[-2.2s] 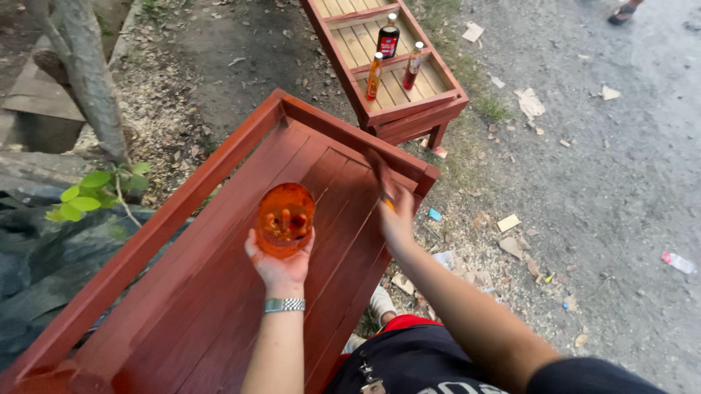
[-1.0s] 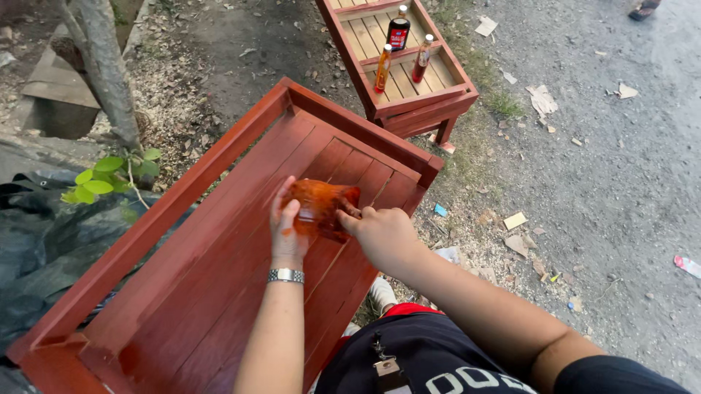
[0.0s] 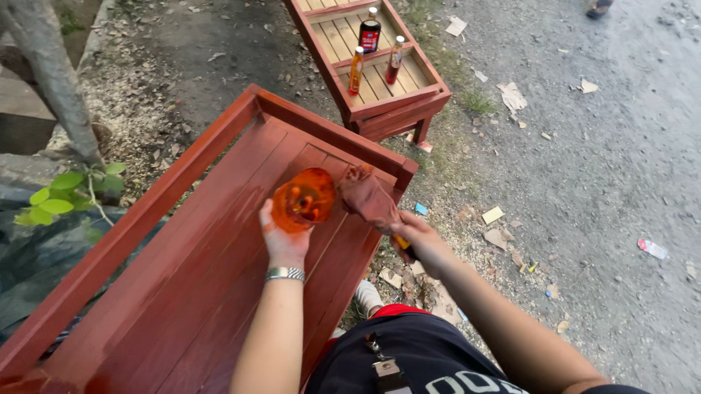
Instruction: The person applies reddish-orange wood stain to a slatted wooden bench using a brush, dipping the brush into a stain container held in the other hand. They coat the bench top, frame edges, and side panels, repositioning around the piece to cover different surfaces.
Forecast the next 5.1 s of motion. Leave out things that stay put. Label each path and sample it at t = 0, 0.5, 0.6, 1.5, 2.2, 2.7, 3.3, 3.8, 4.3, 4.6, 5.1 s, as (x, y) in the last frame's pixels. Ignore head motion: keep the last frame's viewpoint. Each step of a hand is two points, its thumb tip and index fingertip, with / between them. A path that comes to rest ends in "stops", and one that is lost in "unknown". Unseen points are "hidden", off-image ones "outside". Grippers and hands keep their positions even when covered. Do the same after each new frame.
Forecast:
orange plastic stain container: (303, 200) (286, 205) (285, 206) (294, 205) (286, 210) (313, 195) (307, 191) (324, 188) (322, 190) (318, 194) (301, 199)
paintbrush with black and yellow handle: (381, 213) (396, 204) (395, 204) (374, 191) (399, 206) (383, 150) (442, 170) (447, 162) (395, 209) (419, 184) (389, 199)
left hand: (267, 201)/(285, 186) (248, 211)/(267, 194) (248, 212)/(266, 194) (256, 207)/(275, 191) (250, 214)/(268, 196) (277, 196)/(298, 182) (271, 195)/(292, 180) (290, 190)/(310, 176) (287, 191)/(307, 177) (283, 196)/(303, 182) (266, 205)/(284, 189)
right hand: (396, 226)/(388, 224) (390, 215)/(396, 221) (387, 219)/(393, 223) (367, 200)/(372, 206) (397, 216)/(398, 218) (405, 158)/(383, 149) (466, 174)/(461, 174) (482, 175)/(451, 170) (400, 225)/(398, 223) (413, 210)/(412, 211) (390, 218)/(390, 217)

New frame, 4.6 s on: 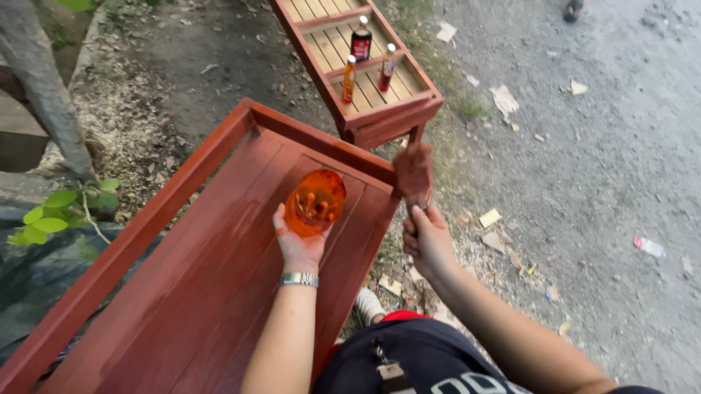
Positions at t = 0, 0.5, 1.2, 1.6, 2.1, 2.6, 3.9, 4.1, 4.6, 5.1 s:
orange plastic stain container: (314, 204) (298, 209) (268, 223) (259, 227) (238, 252) (237, 253) (222, 263) (217, 268) (190, 316) (197, 315)
paintbrush with black and yellow handle: (415, 190) (386, 206) (331, 156) (302, 178) (279, 153) (271, 163) (280, 164) (259, 173) (282, 156) (292, 181)
left hand: (279, 206)/(299, 192) (263, 217)/(281, 200) (233, 238)/(249, 218) (222, 244)/(239, 221) (202, 273)/(216, 249) (200, 273)/(215, 250) (188, 287)/(200, 260) (184, 297)/(195, 270) (163, 358)/(167, 322) (170, 355)/(173, 320)
right hand: (410, 217)/(409, 218) (388, 225)/(388, 225) (345, 175)/(322, 154) (317, 187)/(312, 183) (287, 165)/(283, 163) (276, 170)/(275, 171) (284, 175)/(280, 168) (262, 174)/(261, 179) (286, 160)/(284, 156) (308, 191)/(302, 180)

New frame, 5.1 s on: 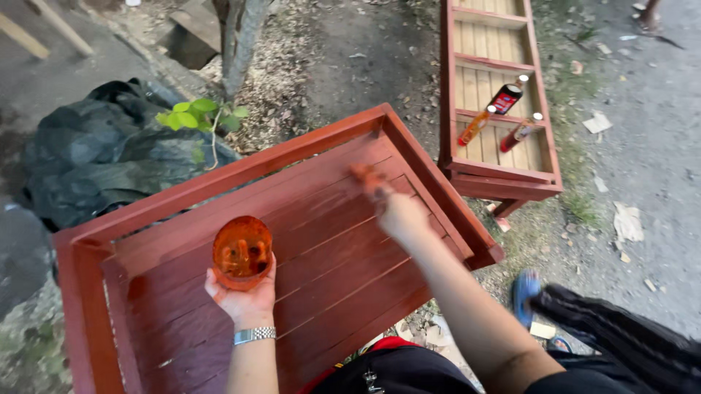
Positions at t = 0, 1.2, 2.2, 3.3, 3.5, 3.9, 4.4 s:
orange plastic stain container: (242, 253) (266, 238) (251, 241) (270, 239) (260, 244) stops
paintbrush with black and yellow handle: (375, 188) (328, 202) (417, 170) (392, 175) (390, 164) (387, 172) (352, 193)
left hand: (208, 272)/(224, 245) (227, 243)/(252, 225) (211, 249)/(235, 227) (233, 243)/(255, 222) (223, 251)/(244, 231) (220, 254)/(238, 234) (223, 253)/(243, 231)
right hand: (384, 205)/(383, 192) (351, 216)/(346, 212) (409, 175)/(424, 180) (379, 178)/(385, 174) (375, 172)/(383, 173) (386, 161)/(386, 170) (353, 204)/(352, 198)

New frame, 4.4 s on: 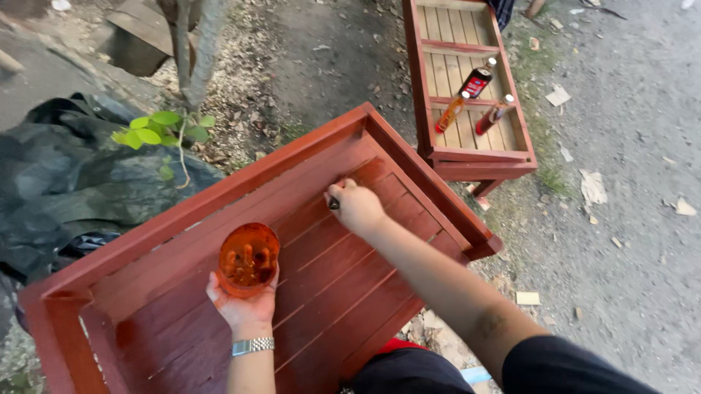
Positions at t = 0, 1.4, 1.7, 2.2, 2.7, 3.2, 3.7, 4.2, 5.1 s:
orange plastic stain container: (248, 259) (258, 253) (266, 251) (249, 258) (237, 272) (237, 264) (237, 267) (243, 262) (239, 261)
paintbrush with black and yellow handle: (337, 194) (375, 160) (354, 167) (357, 155) (364, 150) (354, 163) (364, 163) (365, 154) (353, 178)
left hand: (211, 275)/(229, 248) (220, 264)/(240, 241) (227, 261)/(249, 238) (209, 272)/(227, 246) (196, 291)/(214, 262) (199, 281)/(217, 254) (196, 284)/(215, 255) (204, 279)/(221, 253) (201, 279)/(217, 253)
right hand: (339, 204)/(338, 198) (370, 177)/(367, 170) (360, 177)/(355, 171) (354, 169)/(348, 167) (361, 160)/(361, 155) (347, 181)/(345, 177) (367, 179)/(356, 172) (369, 175)/(363, 173) (364, 190)/(360, 187)

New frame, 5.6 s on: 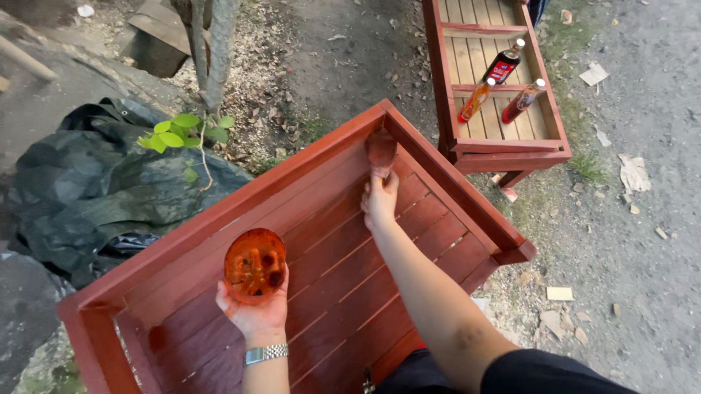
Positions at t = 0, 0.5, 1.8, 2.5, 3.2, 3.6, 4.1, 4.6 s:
orange plastic stain container: (254, 266) (257, 260) (249, 264) (254, 261) (259, 266) (248, 267) (248, 265) (233, 262)
paintbrush with black and yellow handle: (380, 164) (361, 167) (375, 156) (369, 181) (383, 141) (321, 195) (386, 134) (328, 190)
left hand: (218, 283)/(232, 256) (220, 276)/(236, 249) (213, 283)/(230, 254) (218, 281)/(233, 252) (222, 287)/(239, 256) (211, 288)/(229, 257) (210, 289)/(227, 257) (196, 290)/(211, 256)
right hand: (375, 168)/(378, 170) (358, 168)/(360, 169) (369, 162)/(369, 160) (381, 193)/(379, 187) (379, 148)/(386, 141) (319, 203)/(322, 200) (385, 138)/(389, 140) (327, 181)/(326, 184)

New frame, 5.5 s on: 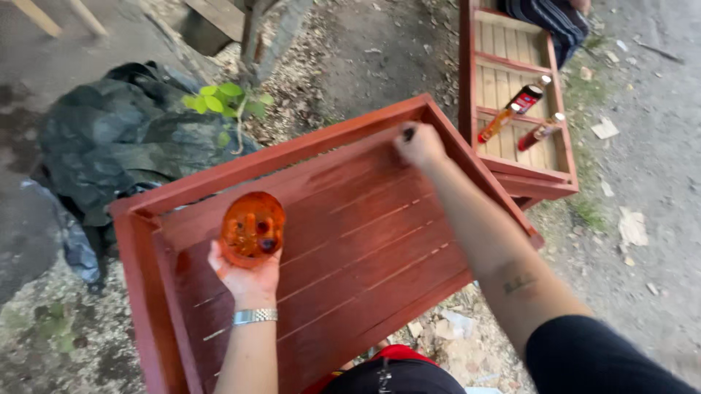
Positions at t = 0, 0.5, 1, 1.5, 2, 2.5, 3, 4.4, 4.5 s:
orange plastic stain container: (252, 229) (250, 229) (257, 237) (242, 238) (231, 248) (241, 241) (236, 240) (257, 234) (253, 235)
paintbrush with black and yellow handle: (404, 144) (300, 197) (383, 172) (393, 143) (282, 210) (372, 154) (402, 143) (345, 177) (305, 206)
left hand: (213, 244)/(233, 218) (210, 243)/(233, 216) (219, 251)/(235, 227) (207, 259)/(220, 230) (197, 272)/(209, 243) (206, 262)/(220, 234) (202, 263)/(215, 235) (219, 250)/(235, 222) (218, 251)/(232, 226)
right hand: (399, 137)/(401, 139) (300, 187)/(302, 187) (383, 176)/(380, 178) (389, 137)/(387, 138) (297, 227)/(288, 222) (374, 165)/(366, 165) (389, 155)/(392, 154) (350, 195)/(343, 192) (304, 218)/(302, 214)

